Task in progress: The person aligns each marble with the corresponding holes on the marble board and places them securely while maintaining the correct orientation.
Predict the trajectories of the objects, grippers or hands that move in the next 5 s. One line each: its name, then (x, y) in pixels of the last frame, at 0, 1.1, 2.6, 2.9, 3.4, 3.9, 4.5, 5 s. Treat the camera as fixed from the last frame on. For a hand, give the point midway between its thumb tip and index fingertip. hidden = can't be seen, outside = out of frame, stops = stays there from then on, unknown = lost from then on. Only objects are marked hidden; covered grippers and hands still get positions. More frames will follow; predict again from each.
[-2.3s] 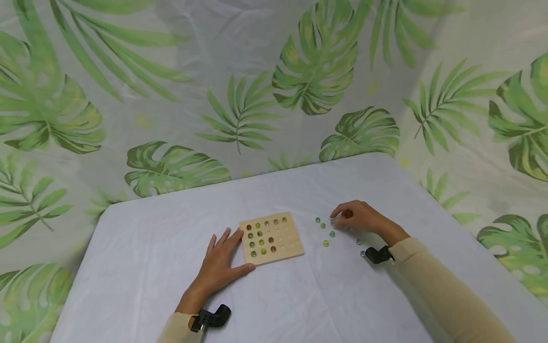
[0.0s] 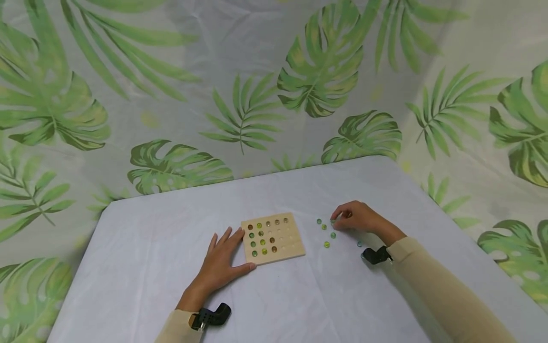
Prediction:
clear green glass marble: (333, 223) (305, 216) (270, 232) stops
right hand: (336, 222) (308, 217) (273, 228) (273, 229) (272, 230) (272, 229) (283, 220) (298, 215)

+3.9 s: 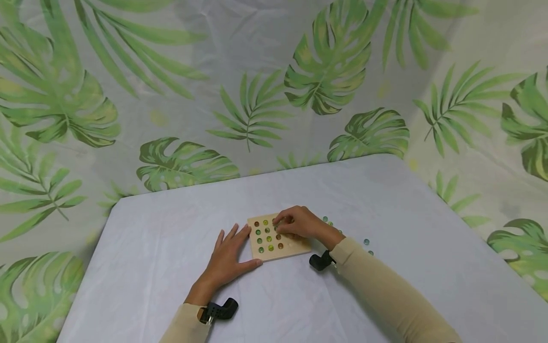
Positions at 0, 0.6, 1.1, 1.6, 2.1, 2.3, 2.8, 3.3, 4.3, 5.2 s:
right hand: (279, 227) (289, 218) (304, 213) (315, 212) (326, 215) (326, 216) (327, 216) (328, 218) (328, 218) (319, 215)

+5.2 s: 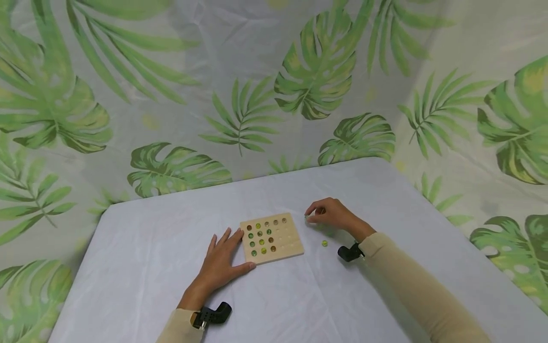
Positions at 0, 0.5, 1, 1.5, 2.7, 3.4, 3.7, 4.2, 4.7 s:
green glass marble: (307, 217) (293, 218) (283, 224) (278, 228) stops
right hand: (310, 217) (296, 218) (286, 223) (282, 227) (281, 229) (284, 227) (293, 223) (303, 220) (314, 221)

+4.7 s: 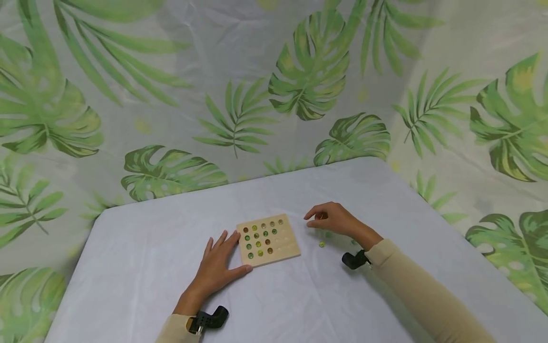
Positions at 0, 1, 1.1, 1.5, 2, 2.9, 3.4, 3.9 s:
green glass marble: (328, 234) (328, 234) (328, 234) (328, 234) (328, 234) (327, 234) (321, 227) (300, 225)
right hand: (310, 222) (327, 227) (328, 228) (330, 233) (330, 235) (329, 235) (324, 227) (303, 224)

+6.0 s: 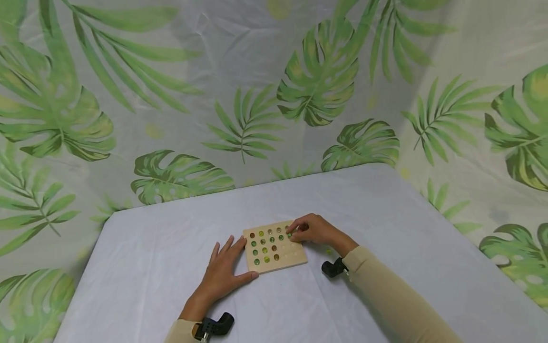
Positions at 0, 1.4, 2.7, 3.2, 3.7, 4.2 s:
right hand: (292, 235) (294, 232) (321, 229) (328, 231) stops

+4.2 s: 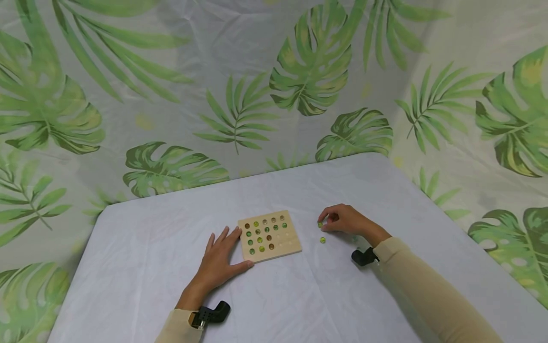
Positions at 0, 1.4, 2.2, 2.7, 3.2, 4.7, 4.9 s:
yellow-green glass marble: (320, 225) (321, 225) (311, 220) (298, 225) (287, 227) (278, 235) (277, 235)
right hand: (323, 225) (324, 225) (315, 219) (301, 224) (291, 227) (281, 234) (281, 234)

